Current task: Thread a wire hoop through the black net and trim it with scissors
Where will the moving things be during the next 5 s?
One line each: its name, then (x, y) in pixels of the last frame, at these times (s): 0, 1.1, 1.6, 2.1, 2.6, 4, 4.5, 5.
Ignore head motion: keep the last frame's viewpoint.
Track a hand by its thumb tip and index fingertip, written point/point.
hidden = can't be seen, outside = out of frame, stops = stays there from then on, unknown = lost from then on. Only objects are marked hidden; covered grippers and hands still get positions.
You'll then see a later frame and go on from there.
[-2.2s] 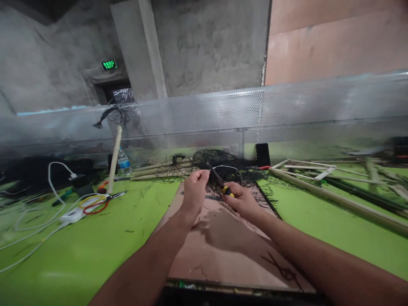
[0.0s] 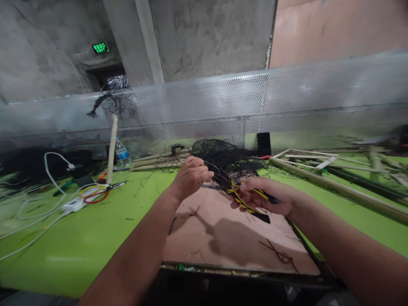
silver wire hoop: (217, 173) (217, 173) (215, 170) (220, 165) (224, 167) (219, 167) (229, 178) (231, 180)
yellow and black pliers: hidden (232, 190) (231, 184) (233, 185) (229, 186) (237, 206) stops
left hand: (209, 175)/(212, 177) (213, 171)/(213, 171) (207, 164)/(208, 164) (203, 161)/(206, 158) (208, 164)/(206, 158) (209, 162)/(209, 166) (226, 188)/(229, 185) (227, 186)/(230, 188)

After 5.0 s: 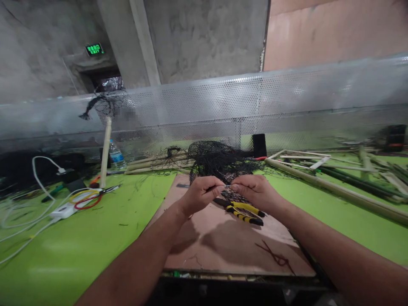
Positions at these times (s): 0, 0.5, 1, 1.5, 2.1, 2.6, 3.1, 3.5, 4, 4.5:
left hand: (223, 188)/(226, 190) (224, 189)/(221, 196) (222, 188)/(225, 176) (220, 187)/(226, 182) (223, 183)/(225, 183) (225, 191)/(223, 195) (223, 188)/(226, 183) (224, 188)/(227, 183) (225, 191)/(220, 196) (216, 176)/(221, 171)

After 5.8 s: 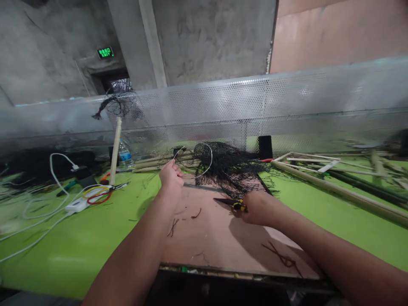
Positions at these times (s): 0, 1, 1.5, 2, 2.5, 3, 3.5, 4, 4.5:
silver wire hoop: hidden (191, 153) (195, 152) (200, 155) (201, 155) (200, 154) (199, 153) (204, 152) (216, 150)
yellow and black pliers: (238, 205) (233, 188) (233, 187) (231, 189) (230, 190) (231, 190) (231, 190) (231, 192) (236, 186)
right hand: (242, 211)/(250, 214) (229, 198)/(232, 203) (229, 196)/(233, 201) (226, 199)/(230, 201) (225, 200)/(229, 201) (225, 200)/(229, 198) (225, 199)/(229, 198) (224, 200)/(230, 204) (229, 194)/(235, 198)

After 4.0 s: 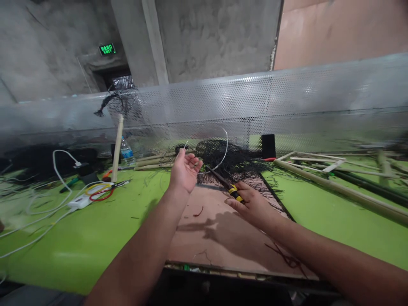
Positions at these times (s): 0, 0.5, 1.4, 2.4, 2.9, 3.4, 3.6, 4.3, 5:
silver wire hoop: (207, 150) (219, 148) (205, 141) (200, 132) (223, 172) (230, 174) (222, 174) (183, 141) (194, 142)
yellow and black pliers: (233, 191) (239, 185) (234, 184) (233, 185) (231, 188) (232, 187) (231, 188) (233, 184) (238, 181)
left hand: (183, 149)/(187, 151) (212, 159)/(211, 173) (212, 158)/(212, 166) (211, 158)/(211, 167) (210, 159)/(210, 169) (210, 159)/(209, 172) (203, 156)/(205, 166) (201, 163)/(198, 171) (208, 165)/(202, 173)
right hand: (227, 199)/(233, 203) (232, 193)/(237, 197) (228, 191)/(231, 198) (229, 191)/(231, 197) (227, 193)/(227, 199) (227, 191)/(231, 199) (226, 194)/(231, 199) (229, 191)/(233, 198) (231, 190)/(235, 194)

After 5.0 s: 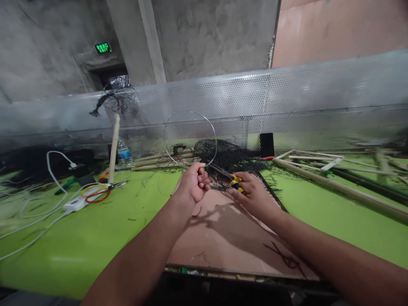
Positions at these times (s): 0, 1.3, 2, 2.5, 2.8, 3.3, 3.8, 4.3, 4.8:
silver wire hoop: (191, 141) (213, 157) (201, 144) (200, 143) (197, 136) (211, 137) (228, 159) (212, 142) (220, 146)
left hand: (205, 165)/(199, 173) (210, 162)/(209, 170) (212, 162)/(211, 169) (213, 160)/(213, 169) (213, 159)/(213, 169) (211, 161)/(213, 170) stops
right hand: (229, 190)/(234, 194) (230, 189)/(233, 197) (229, 190)/(233, 199) (228, 190)/(235, 201) (228, 190)/(235, 202) (228, 192)/(230, 200) (228, 190)/(233, 203) stops

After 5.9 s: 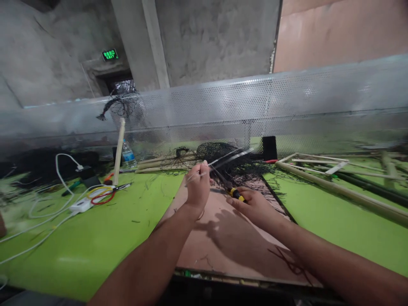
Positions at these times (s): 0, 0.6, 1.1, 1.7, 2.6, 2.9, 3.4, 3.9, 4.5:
silver wire hoop: (221, 163) (219, 192) (221, 197) (234, 203) (238, 186) (242, 182) (213, 159) (229, 171) (230, 170)
yellow and black pliers: (234, 193) (273, 181) (293, 191) (321, 205) stops
left hand: (206, 162)/(210, 172) (200, 160)/(206, 167) (208, 164)/(214, 174) (222, 176)/(225, 179) (220, 171)/(221, 175) (219, 169)/(221, 174) (198, 157)/(202, 161) (207, 163)/(210, 167) (221, 168)/(225, 171)
right hand: (229, 198)/(234, 207) (267, 186)/(284, 192) unknown

